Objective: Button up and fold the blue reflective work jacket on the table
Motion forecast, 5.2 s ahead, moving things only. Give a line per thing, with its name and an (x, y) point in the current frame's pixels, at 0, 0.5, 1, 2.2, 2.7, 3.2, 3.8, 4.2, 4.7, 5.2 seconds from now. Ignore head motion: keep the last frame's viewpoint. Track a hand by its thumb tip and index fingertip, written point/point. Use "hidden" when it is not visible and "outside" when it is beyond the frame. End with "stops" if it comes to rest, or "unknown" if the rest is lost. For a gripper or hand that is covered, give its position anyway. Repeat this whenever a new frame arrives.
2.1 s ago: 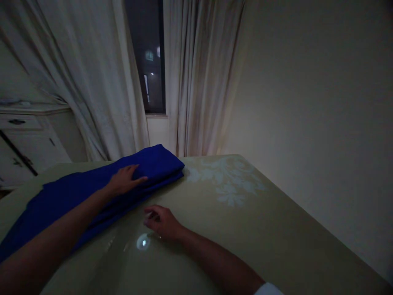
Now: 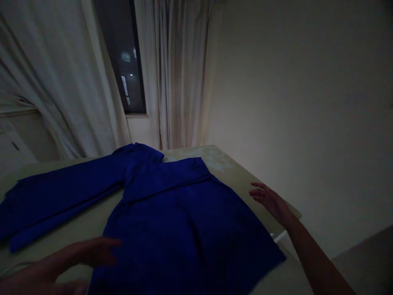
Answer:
blue reflective work jacket: (181, 225) (171, 217) (183, 229) (176, 217) (174, 219) (179, 212) (176, 206) (174, 209) (172, 205) (175, 208)
right hand: (264, 187)/(252, 185) (185, 181)/(184, 177) (182, 186)/(180, 184) (176, 190)/(178, 174) (186, 175)/(185, 178) (239, 163)/(239, 165) (226, 151)/(234, 144) (174, 175)/(175, 175) (165, 158)/(162, 155) (177, 173)/(178, 170)

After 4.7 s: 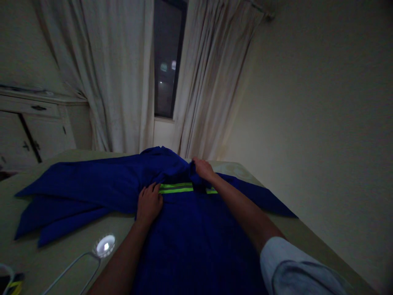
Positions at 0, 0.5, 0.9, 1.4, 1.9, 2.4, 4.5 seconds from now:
blue reflective work jacket: (196, 229) (199, 234) (200, 236) (205, 251) (212, 252) (209, 257) (203, 259)
left hand: (159, 192)/(160, 183) (166, 194)/(166, 187) (168, 196)/(166, 188) (168, 197)/(169, 192) (205, 270)/(208, 262) outside unknown
right hand: (193, 170)/(190, 166) (202, 189)/(203, 185) (206, 202)/(203, 194) outside/(211, 266) outside outside outside

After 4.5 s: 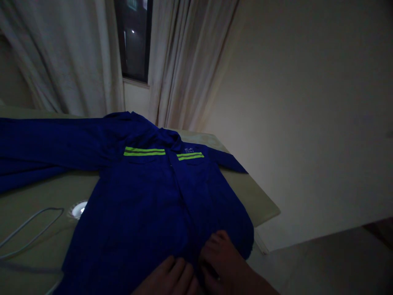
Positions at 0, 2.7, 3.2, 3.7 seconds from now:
blue reflective work jacket: (169, 201) (160, 192) (162, 186) (167, 179)
right hand: (203, 268)/(202, 265) (173, 169)/(170, 166) (168, 143)/(166, 142) (179, 140)/(182, 138)

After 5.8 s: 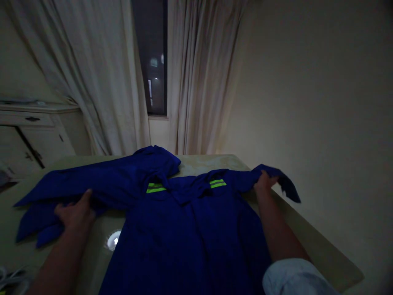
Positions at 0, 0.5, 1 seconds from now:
blue reflective work jacket: (190, 225) (189, 234) (197, 228)
right hand: (254, 167)/(257, 162) (198, 198)/(195, 188) (227, 178)/(227, 174)

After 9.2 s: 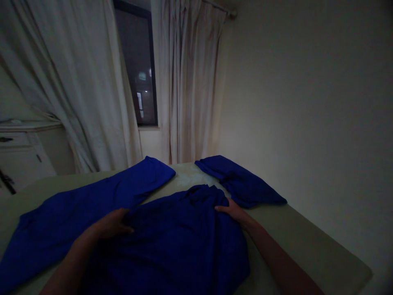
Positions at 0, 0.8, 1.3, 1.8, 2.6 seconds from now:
blue reflective work jacket: (175, 238) (181, 241) (186, 244) (176, 235) (165, 238)

